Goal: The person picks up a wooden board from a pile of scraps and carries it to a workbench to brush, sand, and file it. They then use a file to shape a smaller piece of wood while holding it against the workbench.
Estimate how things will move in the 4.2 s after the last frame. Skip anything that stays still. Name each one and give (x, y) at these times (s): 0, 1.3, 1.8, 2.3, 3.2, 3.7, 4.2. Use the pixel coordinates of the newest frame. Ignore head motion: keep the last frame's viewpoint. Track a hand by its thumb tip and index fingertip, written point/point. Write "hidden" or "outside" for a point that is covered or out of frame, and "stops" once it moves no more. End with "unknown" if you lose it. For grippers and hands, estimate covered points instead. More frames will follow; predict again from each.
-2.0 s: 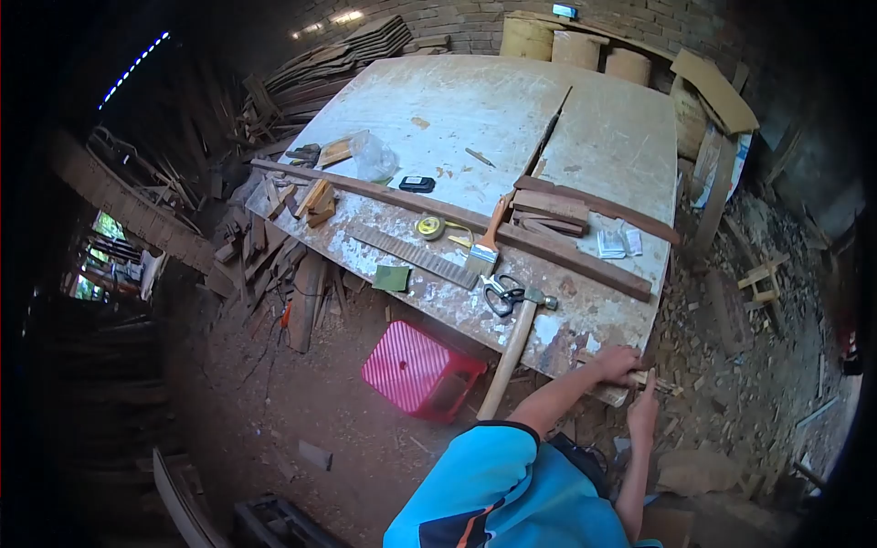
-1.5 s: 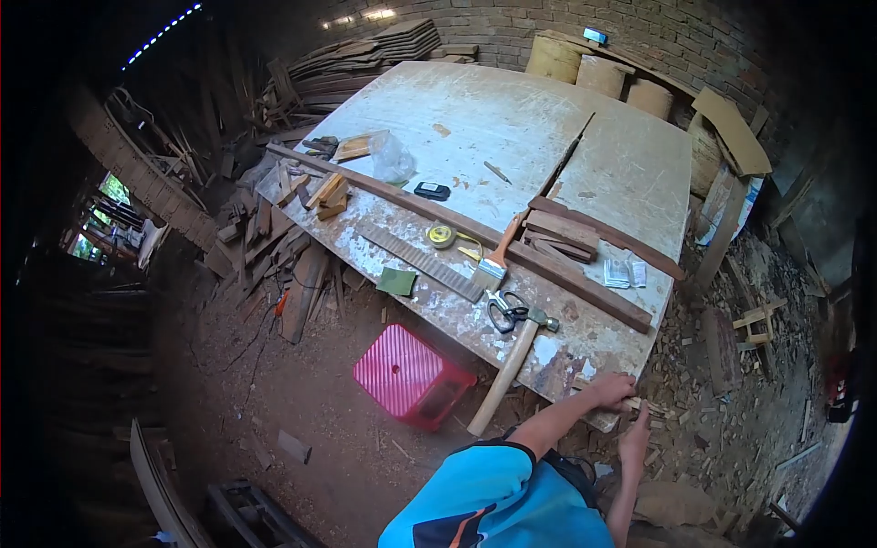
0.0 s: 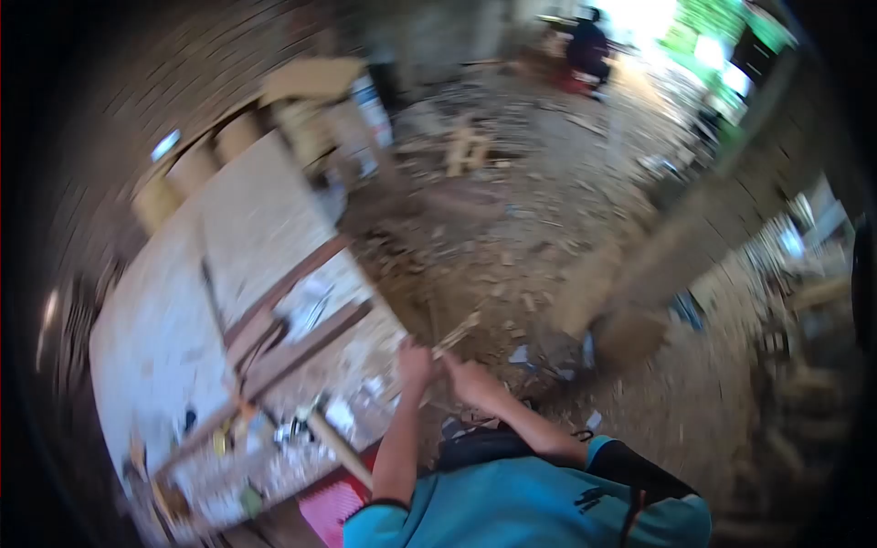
left hand: (441, 360)/(426, 353) (504, 352)/(499, 345) (427, 360)/(419, 352) (437, 361)/(428, 357) stops
right hand: (460, 378)/(449, 352) (466, 351)/(468, 350) (457, 391)/(456, 390) (469, 399)/(459, 365) (464, 383)/(456, 351) (469, 387)/(454, 352) (482, 392)/(463, 360)

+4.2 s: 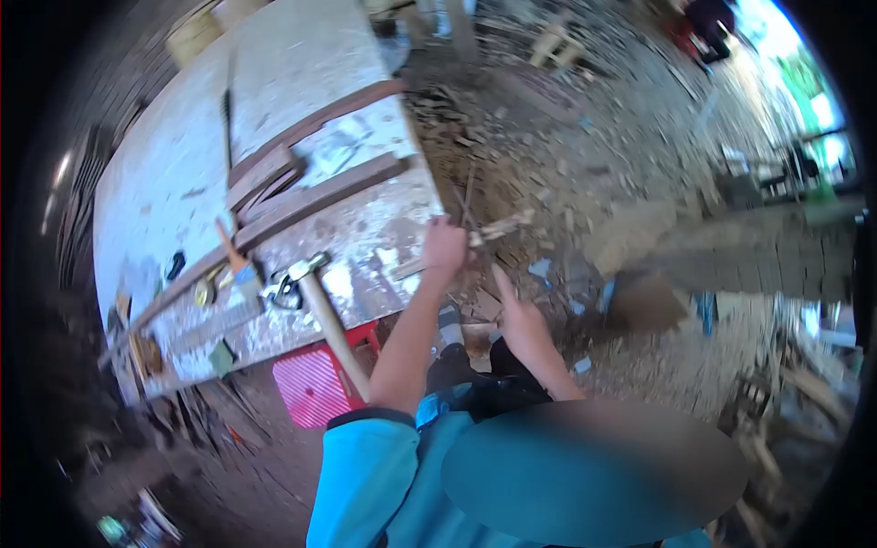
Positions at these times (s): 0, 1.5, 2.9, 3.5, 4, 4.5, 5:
short light wooden stick: (469, 241) (290, 462) (185, 286) (190, 274) stops
long metal file: (480, 240) (246, 463) (174, 277) (178, 261) (171, 262) (168, 273) (175, 274)
left hand: (470, 254)/(459, 243) (297, 466)/(290, 463) (187, 294)/(181, 287) (202, 284)/(186, 275) (203, 279)/(187, 271) (199, 274)/(186, 269) (202, 282)/(186, 275)
right hand: (509, 312)/(502, 266) (318, 473)/(280, 473) (201, 303)/(180, 279) (196, 285)/(188, 263) (193, 289)/(184, 266) (198, 303)/(183, 280) (204, 308)/(192, 285)

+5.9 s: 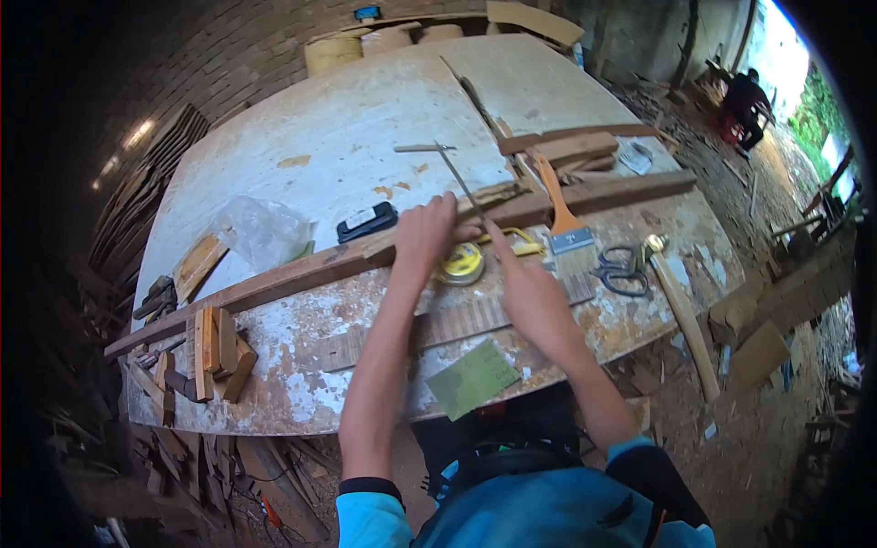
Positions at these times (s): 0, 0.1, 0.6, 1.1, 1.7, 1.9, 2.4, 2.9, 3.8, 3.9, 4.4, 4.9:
long metal file: (469, 193) (463, 179) (478, 209) (468, 192) (480, 208) (481, 207) (477, 197) (474, 194) (473, 195) (476, 194) (475, 201) (459, 168)
left hand: (474, 232)/(442, 210) (475, 231)/(443, 212) (476, 233)/(444, 213) (473, 229)/(442, 210) (480, 230)/(444, 211) (479, 231)/(442, 212) (480, 233)/(442, 213) (478, 230)/(441, 211) (478, 231)/(441, 210) (480, 234)/(444, 212) (478, 231)/(443, 211) (467, 209)/(450, 205)
right hand: (513, 286)/(499, 227) (497, 259)/(487, 202) (519, 298)/(508, 243) (513, 289)/(500, 233) (529, 301)/(517, 244) (524, 298)/(509, 241) (521, 283)/(507, 230) (509, 275)/(499, 225) (510, 265)/(497, 217) (513, 263)/(502, 217) (507, 263)/(512, 257) (490, 237)/(494, 230)

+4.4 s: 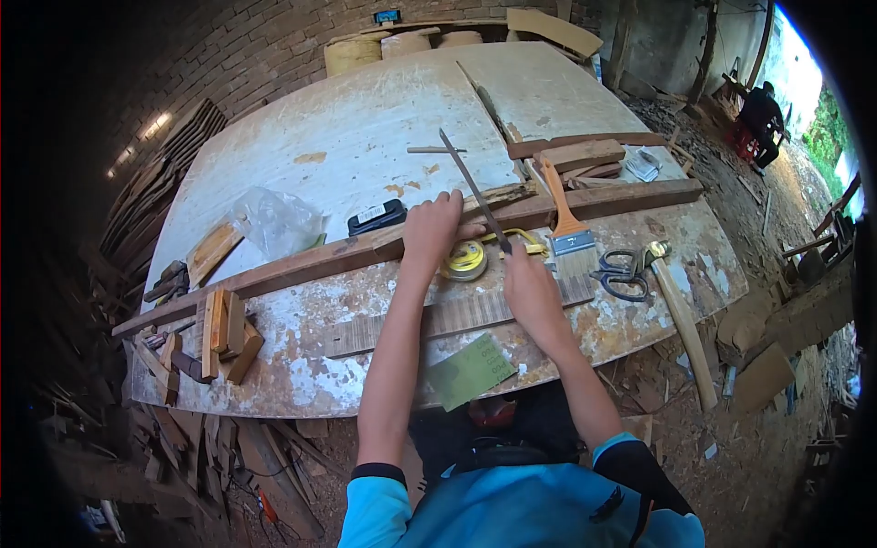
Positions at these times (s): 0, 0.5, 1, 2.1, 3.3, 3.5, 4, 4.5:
long metal file: (480, 200) (465, 169) (464, 167) (466, 175) (479, 192) (499, 227) (576, 299) (530, 214)
left hand: (482, 230)/(449, 209) (472, 208)/(456, 203) stops
right hand: (508, 260)/(513, 255) (492, 235)/(497, 229) (499, 244)/(505, 240) (504, 244)/(504, 235) (515, 257)/(524, 260) (525, 283)/(533, 285) (596, 358)/(601, 360) (559, 303)/(561, 278)

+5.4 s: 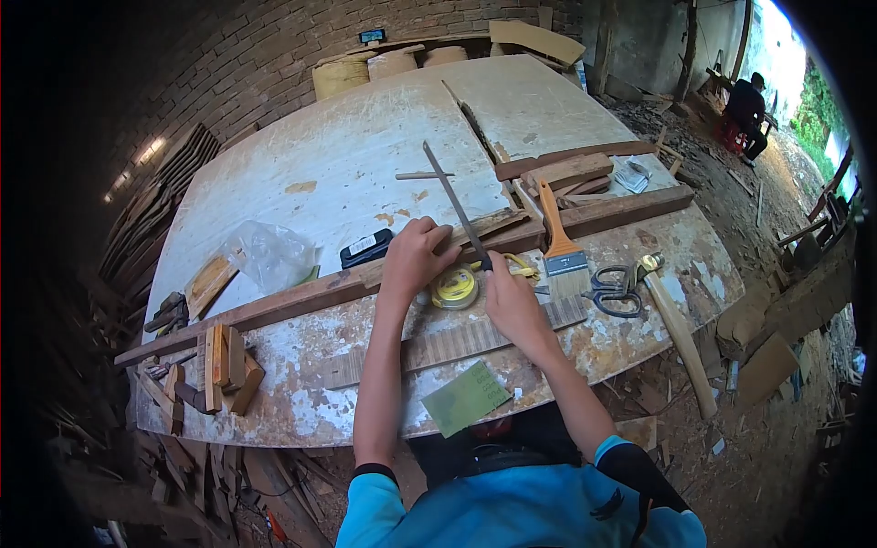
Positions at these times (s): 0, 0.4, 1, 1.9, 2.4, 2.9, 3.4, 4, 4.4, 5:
long metal file: (462, 215) (458, 210) (491, 256) (490, 271) (447, 193) (467, 228) (455, 210) (466, 229) stops
left hand: (454, 250)/(446, 232) (455, 249)/(449, 230) (457, 249)/(449, 229) (470, 261)/(438, 244) (469, 259)/(439, 243) (471, 257)/(438, 244) (455, 237)/(447, 231) stops
right hand: (490, 277)/(493, 258) (487, 273)/(491, 253) (531, 322)/(527, 294) (536, 363)/(529, 316) (480, 269)/(473, 222) (503, 320)/(495, 266) (492, 282)/(487, 237) (507, 304)/(497, 256) (512, 302)/(500, 255) (505, 302)/(490, 251)

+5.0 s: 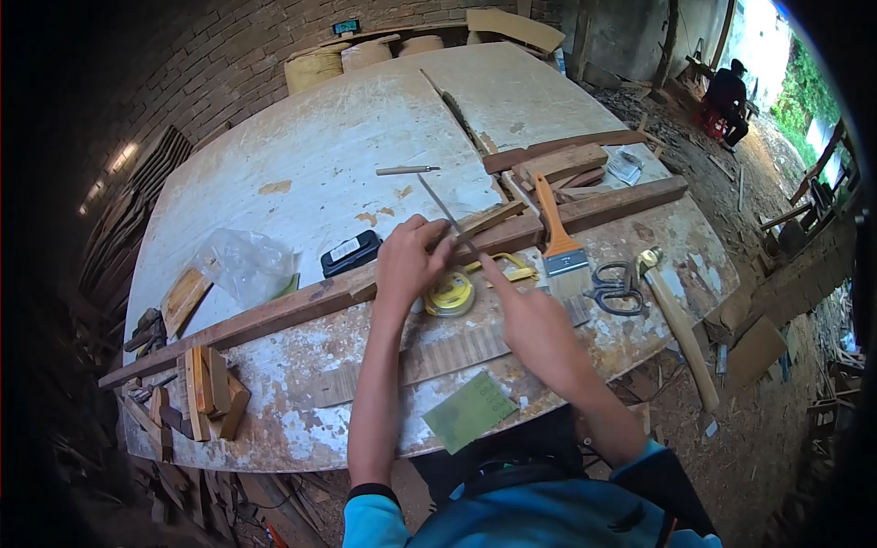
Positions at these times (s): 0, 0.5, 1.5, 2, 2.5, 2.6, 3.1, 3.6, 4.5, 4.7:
long metal file: (458, 227) (446, 210) (464, 229) (444, 201) (449, 214) (442, 205) (445, 208) (468, 239) (473, 240) (447, 204)
right hand: (510, 310)/(491, 255) (503, 298)/(486, 245) (503, 312)/(496, 263) (490, 291)/(480, 235) (503, 302)/(488, 248) (492, 284)/(477, 231) (491, 289)/(478, 242) (521, 321)/(504, 274) (514, 317)/(499, 266) (497, 283)/(480, 233)

